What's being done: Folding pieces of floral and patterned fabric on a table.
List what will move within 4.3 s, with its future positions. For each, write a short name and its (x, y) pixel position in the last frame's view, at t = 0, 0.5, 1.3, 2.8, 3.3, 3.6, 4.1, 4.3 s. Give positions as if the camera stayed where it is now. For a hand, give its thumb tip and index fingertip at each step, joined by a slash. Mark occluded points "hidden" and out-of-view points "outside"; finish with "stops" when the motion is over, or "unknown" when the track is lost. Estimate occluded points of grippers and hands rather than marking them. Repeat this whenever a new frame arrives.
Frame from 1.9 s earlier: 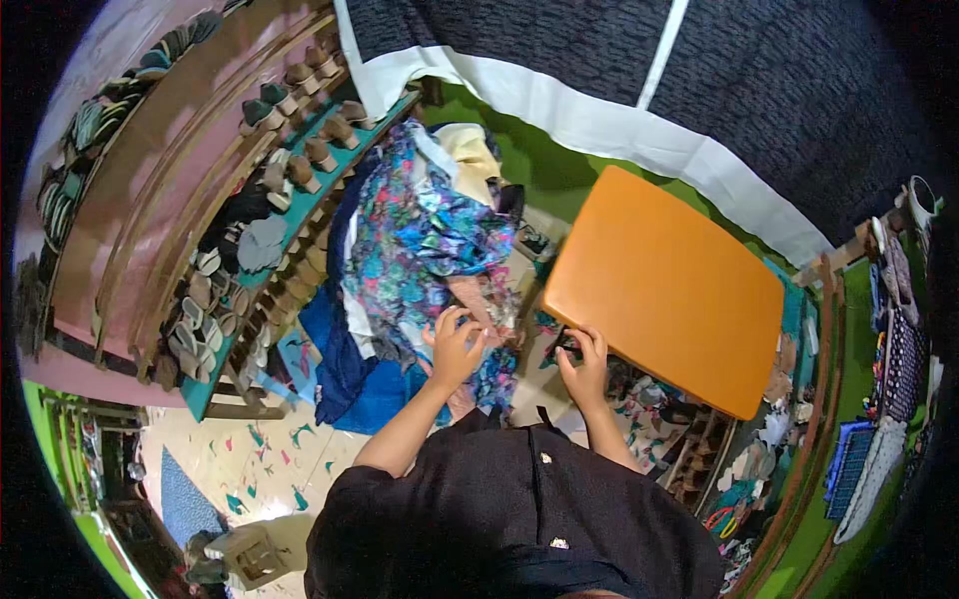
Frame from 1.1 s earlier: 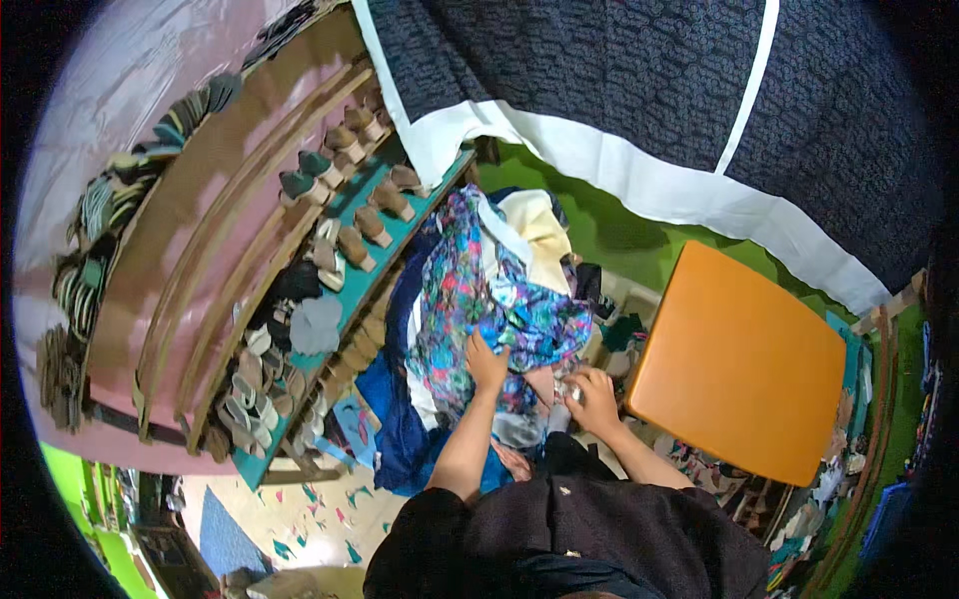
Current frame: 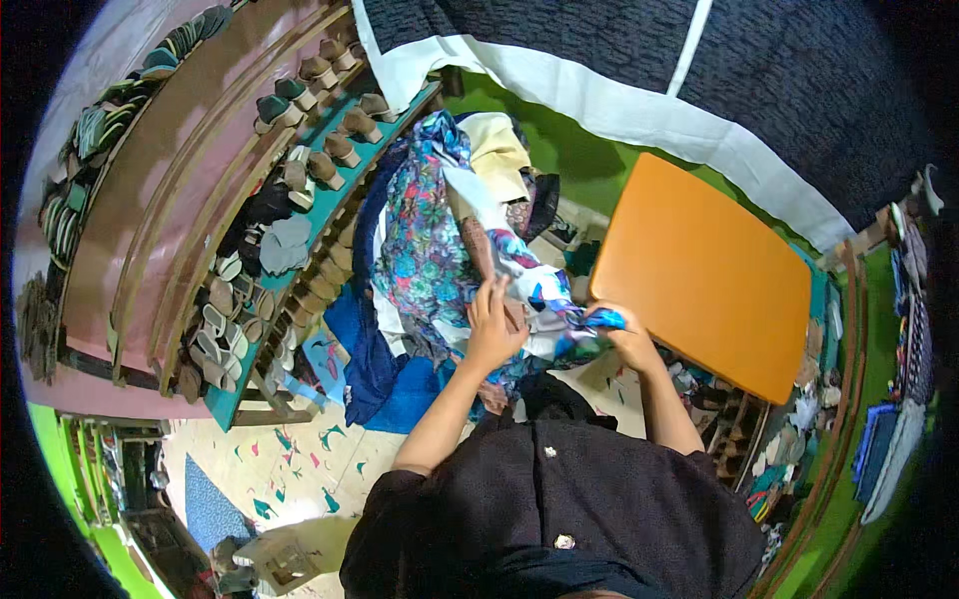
blue floral fabric: (465, 270) (655, 332) (669, 407) (697, 444) (690, 467) (712, 446) (740, 446) (752, 464)
left hand: (526, 327)/(504, 279) (565, 318)/(554, 273) (719, 377)/(721, 378) (737, 438)/(732, 428) (729, 475)/(732, 465) (753, 436)/(758, 428) (718, 395)/(738, 384) (707, 395)/(729, 386)
right hand: (599, 332)/(588, 322) (818, 436)/(802, 425) (714, 457)/(753, 416) (732, 480)/(734, 473) (735, 482)/(738, 471) (754, 471)/(757, 463) (804, 499)/(811, 486) (817, 525)/(827, 514)

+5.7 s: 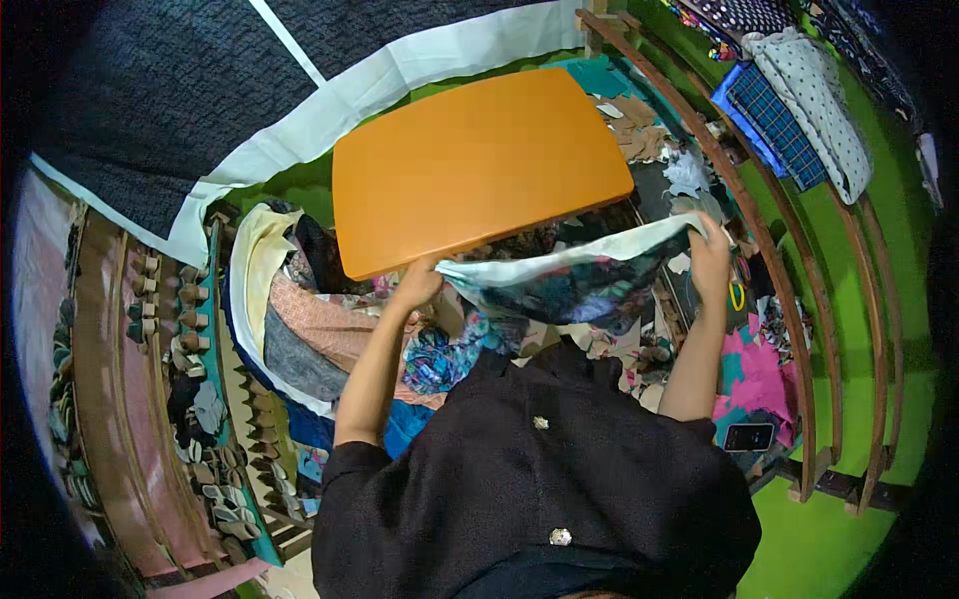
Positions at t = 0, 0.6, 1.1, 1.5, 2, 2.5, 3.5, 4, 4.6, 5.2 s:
blue floral fabric: (562, 285) (598, 286) (474, 282) (479, 282) (504, 272) (481, 293) (545, 270) (554, 255) (520, 258) (508, 277)
left hand: (431, 272)/(450, 255) (430, 286)/(440, 265) (456, 226)/(470, 225) (415, 265)/(405, 225) (369, 271)/(368, 249) (357, 225)/(354, 212) (452, 273)/(456, 256) (424, 281)/(433, 255) (399, 260)/(392, 239) (470, 277)/(469, 251)
right hand: (692, 236)/(688, 216) (773, 231)/(774, 212) (501, 326)/(508, 301) (532, 254)/(531, 245) (647, 223)/(640, 207) (632, 242)/(641, 202) (604, 207)/(608, 195) (706, 181)/(704, 160) (683, 190)/(679, 172) (557, 232)/(548, 213)

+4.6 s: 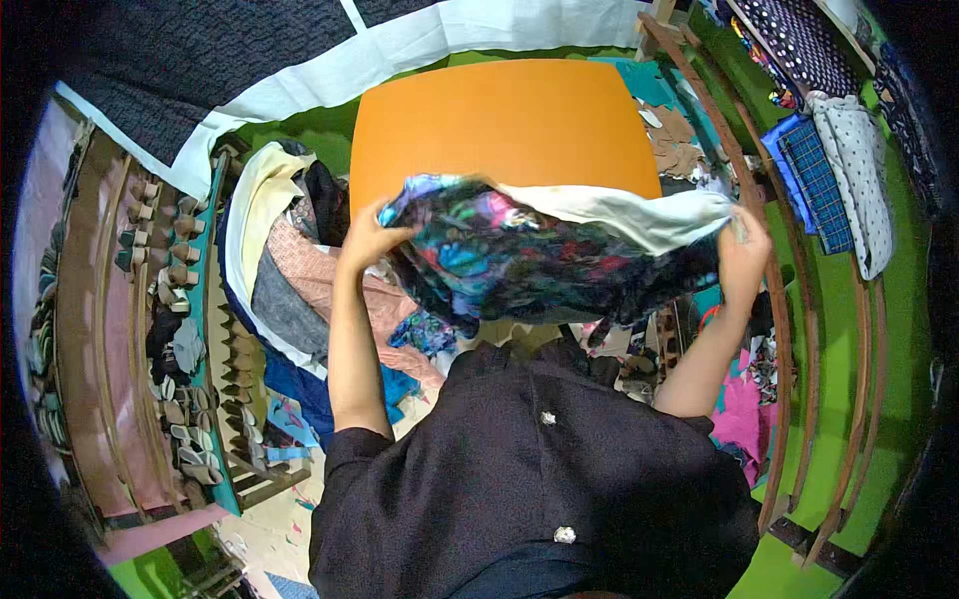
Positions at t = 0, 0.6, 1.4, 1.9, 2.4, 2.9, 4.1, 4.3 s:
blue floral fabric: (547, 255) (532, 273) (540, 258) (504, 211) (493, 204) (498, 234) (530, 306) (519, 312)
left hand: (416, 230)/(411, 206) (490, 263)/(494, 235) (351, 229)/(359, 211) (290, 121)/(310, 108) (293, 161)/(291, 149) (315, 180)/(313, 149) (542, 270)/(547, 252) (541, 266)/(530, 238)
right hand: (722, 226)/(723, 207) (595, 239)/(591, 218) (750, 205)/(755, 187) (727, 166)/(725, 143) (708, 167)/(708, 149) (659, 211)/(657, 196) (578, 271)/(568, 261) (559, 272)/(546, 260)

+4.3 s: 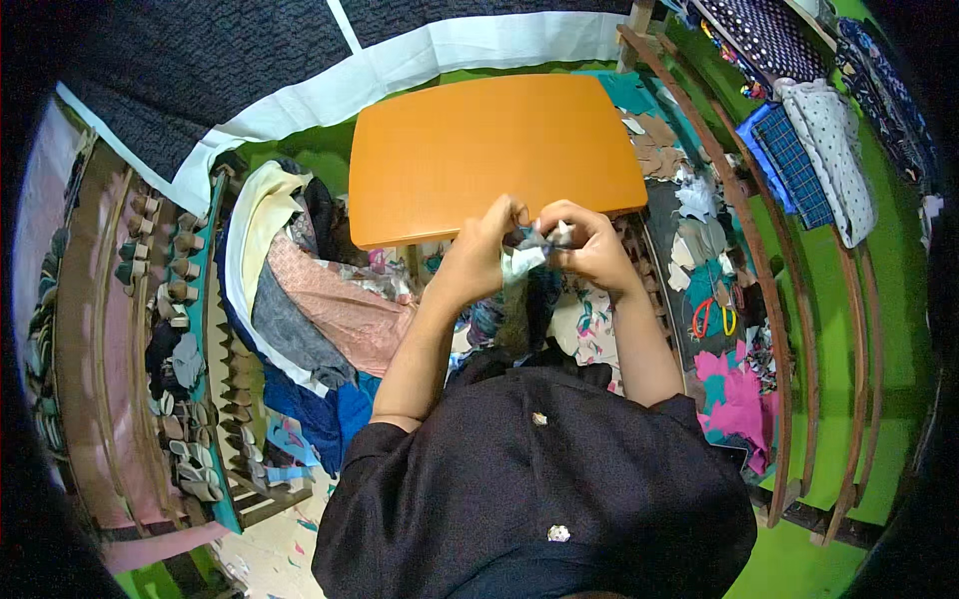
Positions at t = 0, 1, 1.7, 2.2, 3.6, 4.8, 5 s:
blue floral fabric: (515, 295) (539, 305) (526, 278) (536, 202) (467, 237) (482, 258) (485, 271)
left hand: (534, 252)/(522, 226) (534, 256)/(536, 250) (555, 212)/(563, 205) (553, 69)/(563, 61) (235, 138)/(236, 128) (288, 226)/(288, 222) (304, 243)/(296, 232)
right hand: (550, 256)/(537, 245) (574, 276)/(569, 269) (566, 229)/(582, 228) (526, 275)/(547, 256) (631, 268)/(635, 252) (685, 228)/(688, 228) (672, 239)/(675, 232)

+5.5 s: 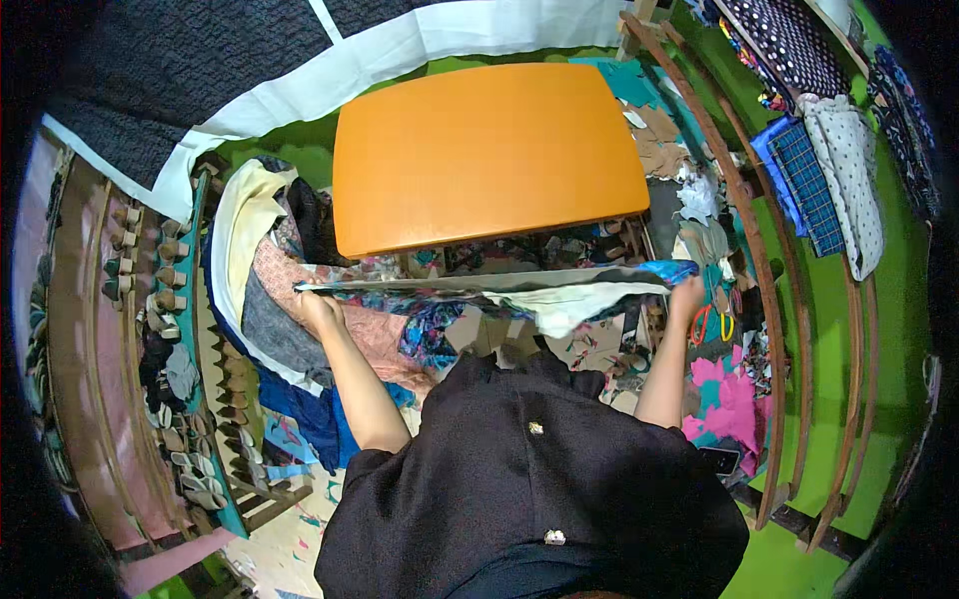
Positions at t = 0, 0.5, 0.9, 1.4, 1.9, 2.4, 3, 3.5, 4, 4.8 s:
blue floral fabric: (502, 297) (487, 287) (474, 187) (454, 71) (461, 100) (458, 129) (467, 157) (465, 155) (466, 120) (476, 155)
left hand: (302, 282)/(304, 279) (279, 242)/(275, 237) (257, 136)/(271, 136) (281, 13)/(279, 5) (338, 57)/(336, 55) (374, 133)/(349, 120) (369, 235)/(348, 237) (345, 221)/(342, 222) (291, 78)/(299, 81) (376, 210)/(359, 220)
right hand: (686, 275)/(683, 275) (709, 240)/(693, 227) (716, 74)/(692, 69) (589, 3)/outside (551, 45)/(554, 2) (541, 90)/(549, 69) (591, 220)/(632, 205) (609, 212)/(620, 207) (618, 40)/(612, 40) (583, 170)/(607, 168)

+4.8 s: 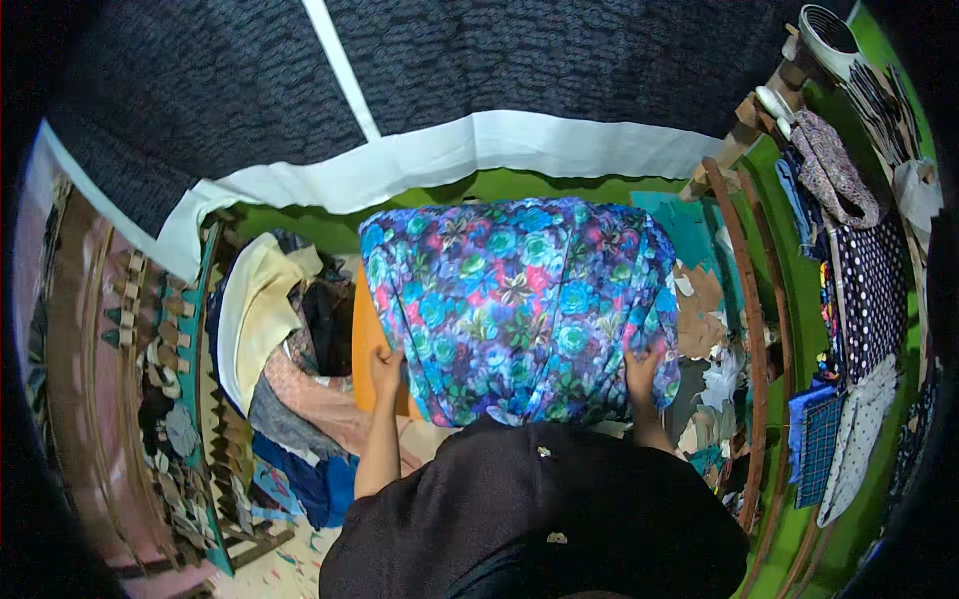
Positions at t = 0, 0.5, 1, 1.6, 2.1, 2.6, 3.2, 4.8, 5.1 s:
blue floral fabric: (520, 311) (552, 314) (565, 307) (576, 296) (586, 278) (596, 275) (586, 290) (508, 343) (525, 366)
left hand: (402, 351)/(382, 348) (513, 360)/(497, 336) (534, 347)/(558, 355) (593, 324)/(610, 328) (624, 333)/(635, 331) (629, 369)/(614, 328) (616, 332)/(636, 333) (429, 406)/(459, 382) (347, 414)/(394, 382)
right hand: (625, 349)/(649, 343) (644, 352)/(644, 364) (565, 366)/(570, 354) (609, 360)/(638, 328) (665, 338)/(670, 325) (678, 349)/(681, 337) (642, 378)/(650, 357) (553, 393)/(546, 393) (647, 370)/(634, 361)

